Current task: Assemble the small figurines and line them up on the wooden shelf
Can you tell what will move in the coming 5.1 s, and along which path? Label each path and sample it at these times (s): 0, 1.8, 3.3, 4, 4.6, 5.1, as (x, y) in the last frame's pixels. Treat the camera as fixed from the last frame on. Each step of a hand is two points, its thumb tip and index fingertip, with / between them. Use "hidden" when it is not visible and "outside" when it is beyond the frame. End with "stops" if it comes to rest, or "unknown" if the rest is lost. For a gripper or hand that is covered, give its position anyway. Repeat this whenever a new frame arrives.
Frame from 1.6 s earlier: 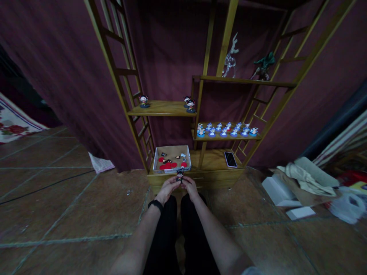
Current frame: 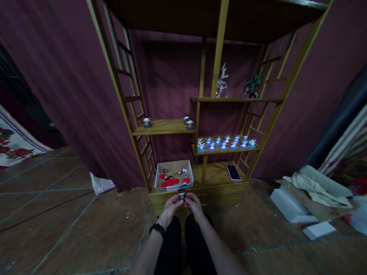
small black-haired doll figurine on a dark round base: (182, 195) (182, 200) (185, 199) (186, 199) (186, 200) (186, 204)
left hand: (183, 202)/(183, 195) (184, 204)/(183, 198) (180, 206)/(183, 195) (179, 206)/(182, 196) (179, 207)/(183, 198) (178, 209)/(183, 201)
right hand: (186, 198)/(186, 196) (184, 201)/(184, 196) (184, 203)/(183, 193) (186, 205)/(183, 195) (187, 208)/(183, 196) (189, 211)/(183, 199)

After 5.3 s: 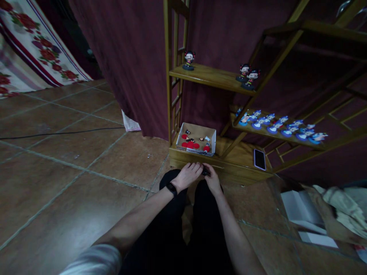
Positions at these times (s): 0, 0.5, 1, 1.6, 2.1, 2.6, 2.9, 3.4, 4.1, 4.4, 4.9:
small black-haired doll figurine on a dark round base: (206, 171) (202, 169) (197, 167) (194, 166) (201, 164) (198, 163) (196, 162) (197, 160) (195, 123) (190, 50) (188, 57)
left hand: (197, 173)/(204, 167) (195, 172)/(200, 166) (195, 171)/(198, 164) (197, 175)/(198, 170) (203, 170)/(203, 166) (199, 166)/(199, 162) (198, 163)/(197, 160) (202, 167)/(202, 162) (200, 132)/(194, 124) (199, 63)/(185, 47) (194, 65)/(182, 55)
right hand: (206, 178)/(203, 165) (200, 173)/(200, 163) (197, 170)/(197, 163) (198, 169)/(197, 168) (202, 166)/(200, 165) (200, 164)/(200, 163) (198, 163)/(197, 162) (201, 163)/(199, 162) (211, 167)/(207, 163) (211, 168)/(207, 164) (210, 171)/(206, 165)

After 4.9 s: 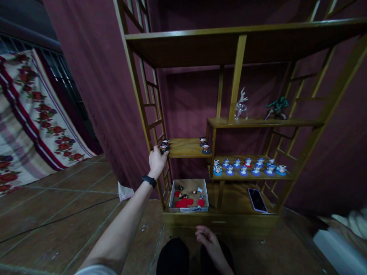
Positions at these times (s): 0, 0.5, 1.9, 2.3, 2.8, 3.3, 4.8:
left hand: (168, 152)/(160, 148) (167, 153)/(158, 146) (165, 152)/(154, 143) (165, 152)/(153, 143) (164, 152)/(153, 143) (164, 153)/(154, 144) (181, 193)/(182, 189)
right hand: (201, 237)/(198, 230) (200, 236)/(198, 230) (177, 149)/(174, 146) (166, 149)/(166, 147) (166, 150)/(167, 147) (165, 149)/(167, 146) (199, 219)/(196, 216)

